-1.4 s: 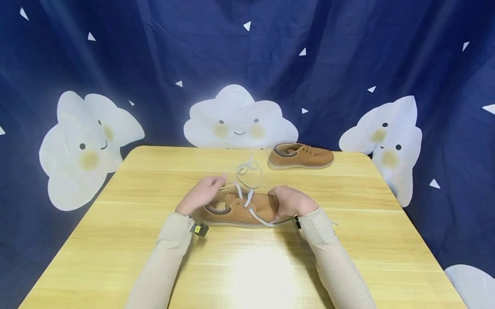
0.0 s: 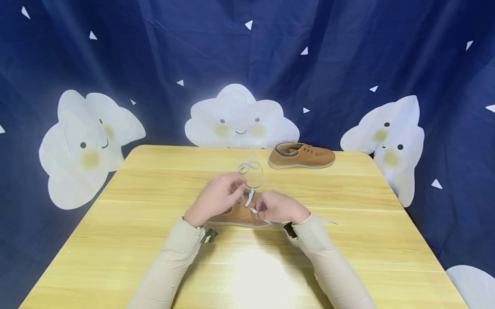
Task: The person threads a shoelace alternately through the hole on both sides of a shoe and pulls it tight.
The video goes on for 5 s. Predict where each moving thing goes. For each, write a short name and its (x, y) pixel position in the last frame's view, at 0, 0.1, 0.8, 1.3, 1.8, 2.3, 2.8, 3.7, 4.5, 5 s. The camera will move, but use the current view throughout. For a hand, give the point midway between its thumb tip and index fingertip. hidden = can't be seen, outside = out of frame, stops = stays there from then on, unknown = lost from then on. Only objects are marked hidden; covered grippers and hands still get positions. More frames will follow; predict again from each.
left hand: (244, 186) (246, 188) (247, 203) (252, 199) (250, 194) (253, 187) (255, 189) (247, 185) (243, 192) (244, 195)
right hand: (257, 219) (256, 217) (252, 190) (255, 177) (252, 185) (253, 181) (256, 179) (258, 174) (252, 176) (247, 181)

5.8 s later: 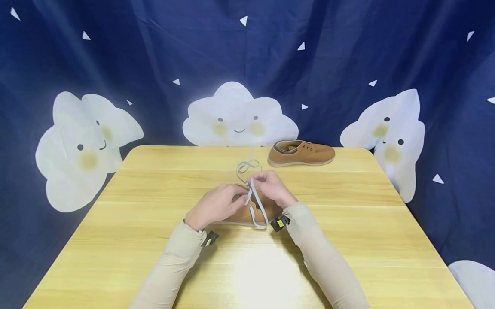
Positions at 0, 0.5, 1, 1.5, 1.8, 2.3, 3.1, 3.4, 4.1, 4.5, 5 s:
left hand: (246, 200) (243, 199) (242, 200) (248, 198) (248, 196) (243, 193) (245, 199) (244, 197) (239, 217) (231, 230) (230, 232)
right hand: (247, 182) (247, 181) (244, 183) (243, 184) (244, 185) (251, 187) (251, 195) (251, 199) (249, 199) (250, 195) (252, 192)

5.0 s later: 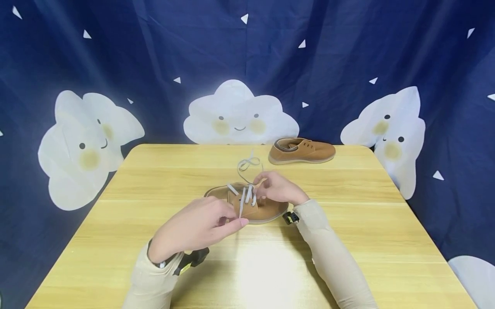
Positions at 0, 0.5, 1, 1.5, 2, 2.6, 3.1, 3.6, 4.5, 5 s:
left hand: (233, 229) (233, 231) (232, 236) (231, 237) (222, 227) (224, 220) (246, 205) (243, 191) (247, 198) (247, 198)

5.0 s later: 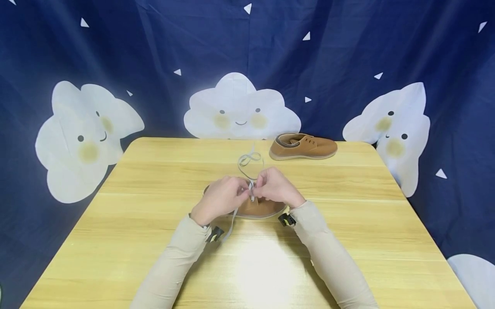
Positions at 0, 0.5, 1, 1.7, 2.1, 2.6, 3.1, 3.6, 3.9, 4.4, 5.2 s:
left hand: (248, 194) (248, 195) (248, 195) (252, 186) (252, 187) (250, 187) (240, 184) (244, 191) (240, 192) (243, 187) (241, 186)
right hand: (254, 193) (253, 196) (254, 192) (253, 196) (252, 196) (252, 203) (255, 205) (257, 197) (258, 199) (258, 201) (240, 190)

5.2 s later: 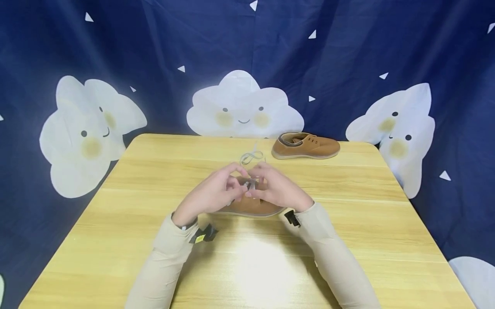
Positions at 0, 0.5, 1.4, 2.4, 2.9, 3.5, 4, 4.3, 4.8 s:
left hand: (244, 184) (244, 173) (242, 194) (238, 188) (238, 186) (239, 186) (249, 199) (245, 192) (247, 177)
right hand: (242, 188) (241, 179) (255, 171) (252, 216) (255, 214) (255, 217) (253, 191) (248, 184) (241, 189)

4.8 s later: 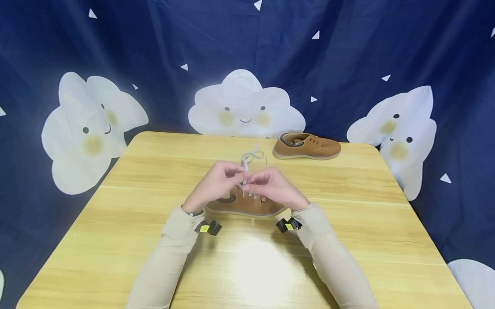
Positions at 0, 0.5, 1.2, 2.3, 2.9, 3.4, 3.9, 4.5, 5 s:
white flat shoelace: (247, 177) (251, 178) (249, 179) (244, 174) (249, 182) (248, 185) (248, 191) stops
left hand: (248, 177) (241, 193) (240, 196) (240, 194) (241, 203) (234, 222) (227, 269) (217, 238) (239, 208)
right hand: (242, 188) (248, 181) (246, 184) (241, 188) (255, 183) (260, 205) (260, 206) (257, 196) (244, 188)

